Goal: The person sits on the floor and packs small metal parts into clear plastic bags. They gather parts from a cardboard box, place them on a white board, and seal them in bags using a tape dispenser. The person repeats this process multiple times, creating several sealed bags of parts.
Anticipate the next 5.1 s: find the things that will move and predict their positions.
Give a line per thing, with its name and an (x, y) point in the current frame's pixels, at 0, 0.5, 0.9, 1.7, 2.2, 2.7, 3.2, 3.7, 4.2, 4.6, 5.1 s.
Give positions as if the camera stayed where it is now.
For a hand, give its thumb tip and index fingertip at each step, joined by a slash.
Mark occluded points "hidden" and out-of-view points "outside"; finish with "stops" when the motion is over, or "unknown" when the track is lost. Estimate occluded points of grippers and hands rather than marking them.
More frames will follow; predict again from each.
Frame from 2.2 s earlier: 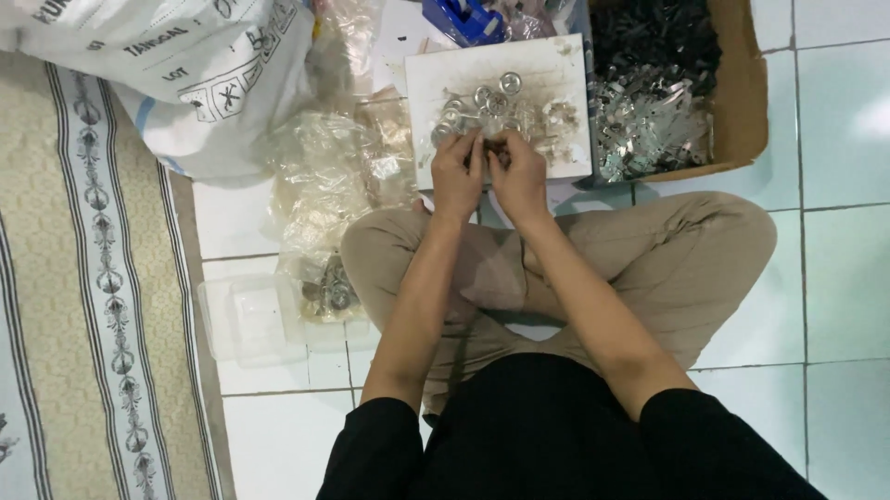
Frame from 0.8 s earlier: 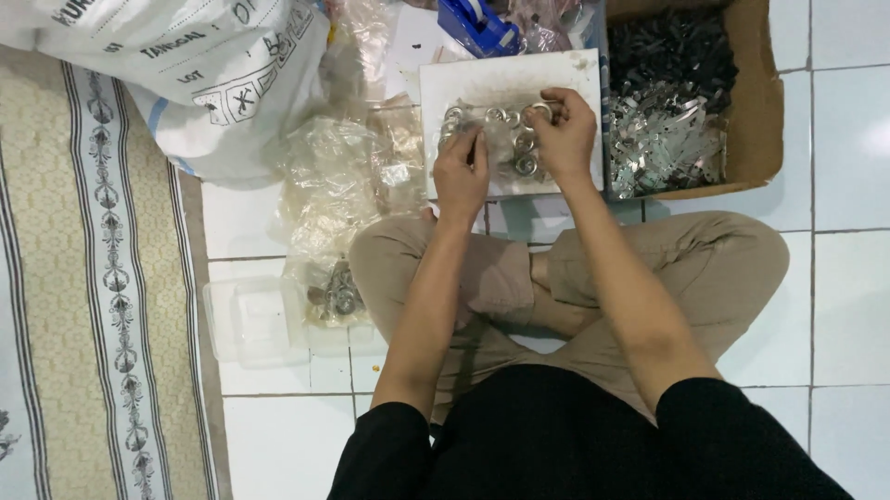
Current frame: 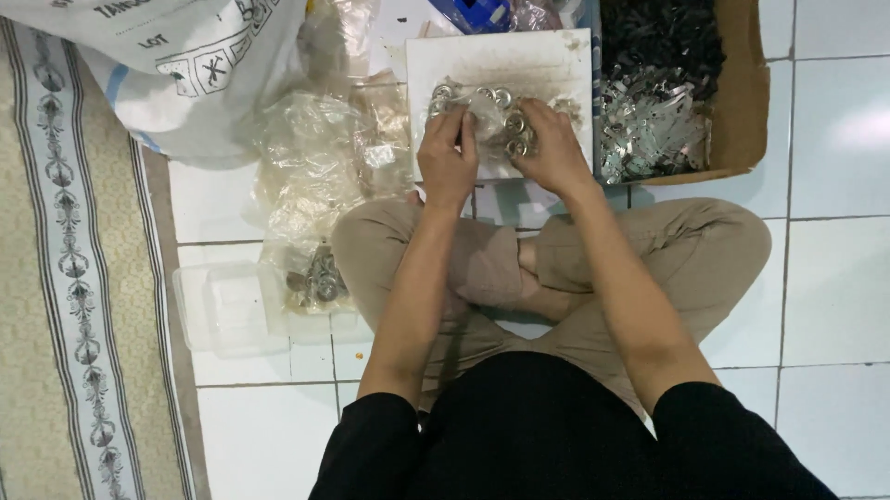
small bunch of silver metal rings: (516, 135) (512, 131) (497, 125) hidden hidden hidden hidden hidden hidden hidden hidden
silver metal ring: (484, 96) (484, 96) (484, 96) (484, 96) (484, 96) (484, 96) (496, 106) (496, 113) (494, 118) stops
left hand: (469, 114)/(469, 105) (466, 119)/(468, 103) (472, 118)/(473, 107) (469, 128)/(470, 117) (471, 135)/(463, 109) (471, 149)/(469, 136) (476, 149)/(468, 134) (471, 148)/(465, 136) (469, 143)/(465, 130) (483, 133)/(481, 115) (470, 126)/(472, 114)
right hand: (515, 157)/(515, 105) (516, 138)/(504, 116) (486, 127)/(492, 117) (481, 135)/(483, 113) (477, 135)/(483, 113) (494, 105)/(516, 82) (489, 113)/(504, 93) (492, 124)/(502, 102) (498, 125)/(501, 110) (491, 138)/(490, 129) (501, 128)/(507, 94)

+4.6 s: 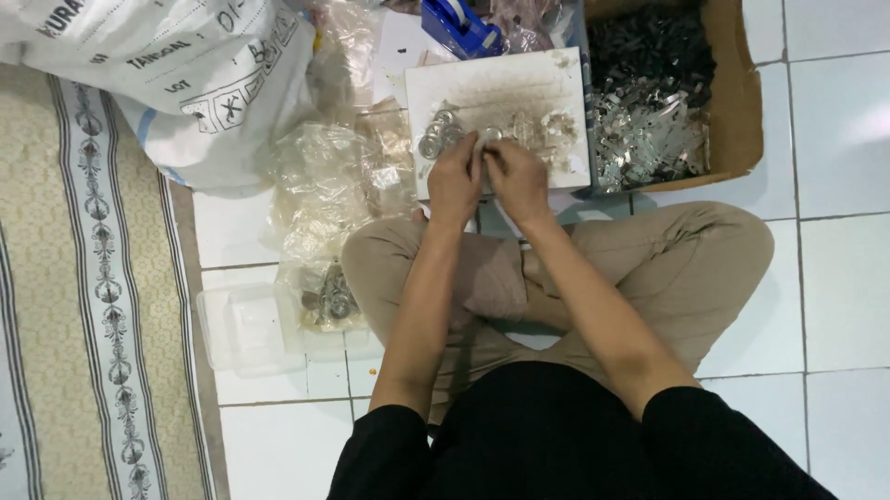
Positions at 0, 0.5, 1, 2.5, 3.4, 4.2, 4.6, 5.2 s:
small clear plastic bag of metal rings: (448, 136) (455, 126) (457, 118) (483, 93) (491, 114) (486, 114) (483, 117) (483, 107)
left hand: (477, 149)/(475, 133) (465, 144)/(467, 132) (456, 142)/(457, 134) (453, 77)/(468, 49) (488, 104)/(462, 63) (462, 145)/(467, 141) (477, 177)/(479, 147) (474, 167)/(478, 133)
right hand: (486, 154)/(485, 146) (496, 144)/(499, 112) (494, 139)/(497, 127) (506, 63)/(486, 49) (511, 165)/(507, 159) (509, 171)/(504, 157) (509, 169)/(493, 146) (509, 159)/(502, 151)

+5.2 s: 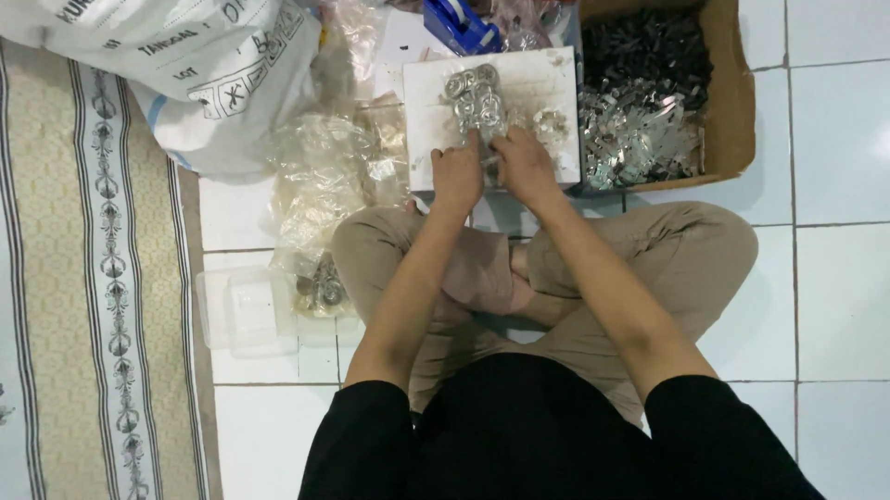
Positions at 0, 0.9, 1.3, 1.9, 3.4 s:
left hand: (467, 164)/(472, 131) (471, 168)/(473, 154) (470, 186)/(474, 171) (473, 188)/(475, 188) (486, 187)/(479, 181)
right hand: (501, 158)/(495, 150) (507, 170)/(490, 158) (497, 213)/(478, 152) (503, 194)/(477, 149) (511, 175)/(504, 156)

